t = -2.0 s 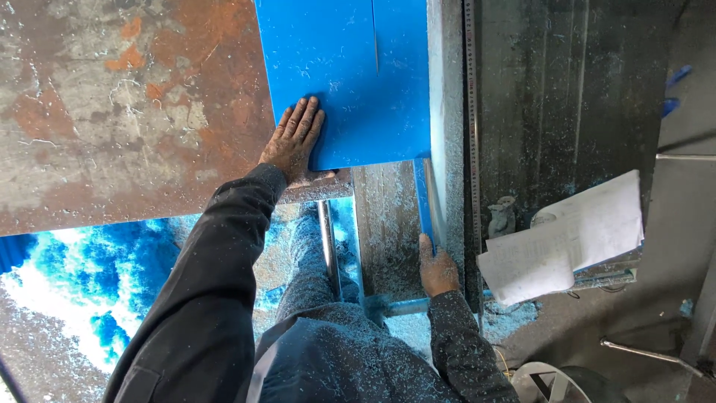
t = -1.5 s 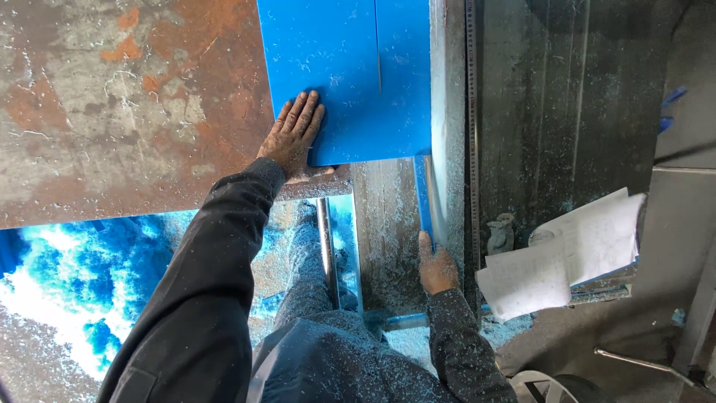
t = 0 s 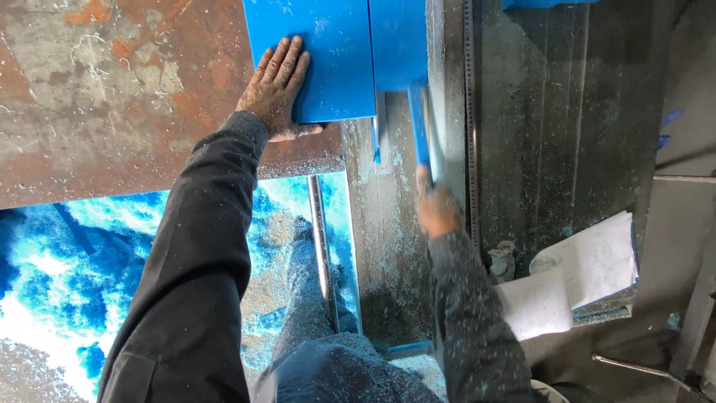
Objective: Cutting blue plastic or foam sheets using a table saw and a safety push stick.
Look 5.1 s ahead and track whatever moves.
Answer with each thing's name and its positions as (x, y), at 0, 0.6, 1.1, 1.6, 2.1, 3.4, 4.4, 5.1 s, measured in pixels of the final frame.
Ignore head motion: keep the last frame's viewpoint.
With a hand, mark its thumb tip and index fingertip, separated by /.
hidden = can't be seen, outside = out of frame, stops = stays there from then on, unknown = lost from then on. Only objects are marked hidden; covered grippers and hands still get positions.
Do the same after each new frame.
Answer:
blue push stick: (420, 137) (463, 153) (422, 315) (412, 330) (433, 371) (434, 395) outside (421, 397)
blue plastic board: (313, 56) (282, 86) (272, 118) (321, 225) (362, 296) (385, 261) (371, 261) (369, 244)
left hand: (320, 134)/(304, 54) (296, 204)/(280, 143) (247, 194)/(243, 203) (301, 298)/(280, 295) (335, 365)/(314, 353) (356, 293)/(336, 277) (348, 386)/(334, 324) (345, 371)/(341, 318)
right hand: (423, 170)/(423, 201) (465, 188)/(447, 216) (427, 350)/(411, 359) (402, 375)/(399, 371) outside outside outside outside

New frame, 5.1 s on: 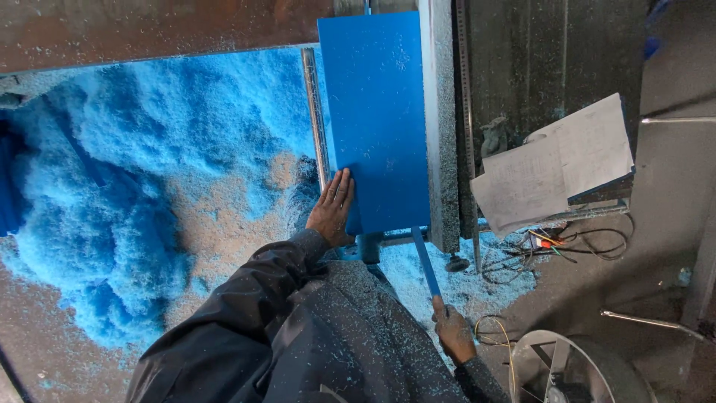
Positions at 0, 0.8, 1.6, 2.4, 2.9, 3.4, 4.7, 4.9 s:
blue push stick: (427, 272) (425, 262) (424, 252) (422, 225) (421, 211) (419, 195) (420, 134) (419, 123)
blue plastic board: (375, 123) (376, 115) (376, 102) (376, 70) (374, 56) (370, 40) outside outside
left hand: (358, 239)/(352, 180) (356, 234)/(353, 170) (356, 221)/(353, 157) (353, 196)/(349, 129) (349, 186)/(348, 115) (345, 170)/(344, 111) (341, 107)/(343, 48) (340, 96)/(341, 34)
right hand: (437, 300)/(437, 322) (430, 292)/(431, 315) (430, 282)/(429, 305) (427, 252)/(426, 277) (426, 237)/(424, 263) (423, 223)/(423, 248) (423, 161)/(424, 192) (424, 148)/(424, 175)

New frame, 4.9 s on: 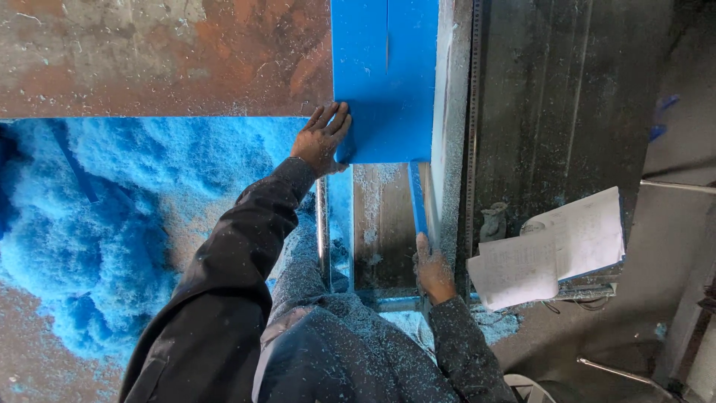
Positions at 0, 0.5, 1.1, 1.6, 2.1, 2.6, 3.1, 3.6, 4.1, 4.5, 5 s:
blue push stick: (418, 208) (420, 185) (419, 167) (420, 149) (444, 92) (462, 226) (383, 236) (401, 266) (464, 333) (458, 357) (443, 356)
blue plastic board: (378, 76) (376, 62) (370, 59) (362, 46) (324, 15) (301, 68) (304, 127) (339, 210) (378, 266) (405, 260) (415, 248)
blue plastic strip: hidden hidden hidden (414, 46) outside hidden hidden hidden hidden hidden hidden
left hand: (343, 171)/(350, 117) (344, 150)/(351, 91) (346, 132)/(351, 71) (344, 112)/(352, 49) (297, 65)/(304, 6) (305, 177)/(279, 137) (329, 220)/(265, 186) (356, 288)/(311, 258) (375, 260)/(361, 255) (401, 261)/(382, 250) (411, 252)/(388, 238)
right hand: (421, 236)/(418, 258) (421, 214)/(419, 242) (421, 194)/(420, 223) (423, 177)/(421, 205) (444, 107)/(439, 142) (460, 252)/(442, 268) (359, 279)/(373, 279) (367, 316)/(382, 308) (423, 373)/(436, 372) (433, 395)/(434, 393) (427, 399)/(429, 394)

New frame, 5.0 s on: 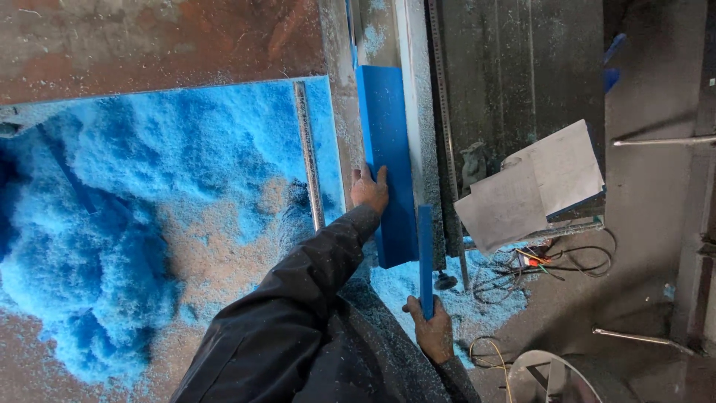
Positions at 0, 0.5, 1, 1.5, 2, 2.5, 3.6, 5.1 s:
blue push stick: (426, 263) (425, 271) (419, 291) (419, 301) (418, 295) (414, 290) (410, 280) (405, 249)
blue plastic board: (388, 166) (383, 164) (383, 147) (380, 157) (384, 151) (381, 145) (379, 133) (379, 101)
left hand: (384, 168)/(362, 161) (379, 169)/(359, 159) (394, 206)/(397, 163) (393, 221)/(395, 171) (389, 212)/(399, 166) (396, 212)/(396, 161) (393, 182)/(395, 149) (379, 194)/(358, 167)
right hand: (413, 303)/(416, 304) (414, 309)/(416, 318) (428, 323)/(427, 342) (430, 332)/(432, 354) (425, 321)/(428, 347) (421, 318)/(425, 345) (414, 309)/(415, 331) (407, 280)/(408, 298)

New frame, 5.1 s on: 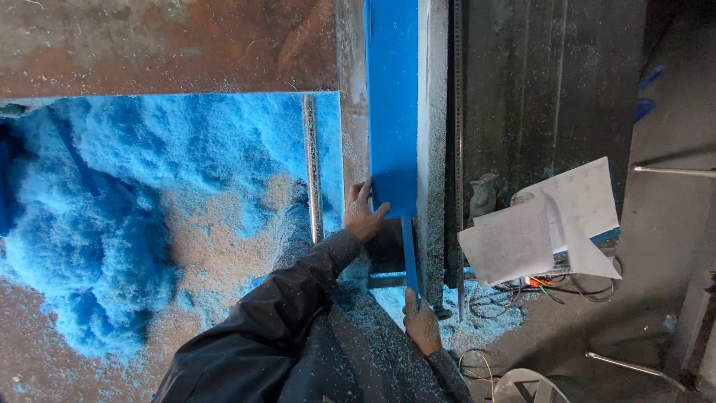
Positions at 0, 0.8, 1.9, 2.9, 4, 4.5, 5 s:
blue push stick: (409, 261) (410, 249) (408, 236) (413, 218) (421, 198) (420, 183) (418, 120)
blue plastic board: (394, 110) (393, 100) (392, 67) (394, 44) (398, 34) (395, 31) outside
left hand: (388, 206)/(368, 176) (365, 225)/(358, 209) outside outside outside unknown
right hand: (410, 294)/(408, 310) (409, 277)/(406, 301) (406, 278)/(412, 277) (415, 244)/(415, 265) (421, 225)/(419, 250) (420, 207)/(417, 235) (419, 150)/(430, 173)

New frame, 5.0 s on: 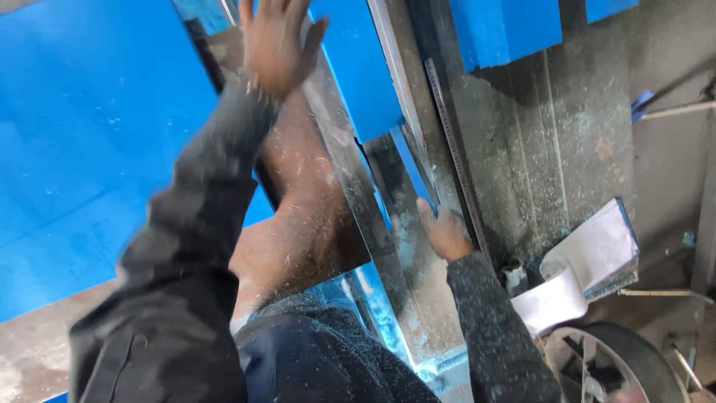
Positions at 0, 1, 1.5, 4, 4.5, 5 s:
blue push stick: (413, 171) (280, 283) (157, 253) outside outside (161, 285)
large blue plastic sheet: (95, 146) (95, 146) (95, 146) outside outside outside
rusty metal sliding table: (45, 341) (45, 341) (45, 341) hidden hidden (41, 230)
left hand: (313, 43)/(305, 15) (226, 319)/(222, 305) (47, 310)/(47, 302) unknown
right hand: (421, 205)/(436, 216) (285, 327)/(297, 326) (173, 294)/(196, 295) outside (41, 222)/(70, 203) (184, 325)/(210, 297)

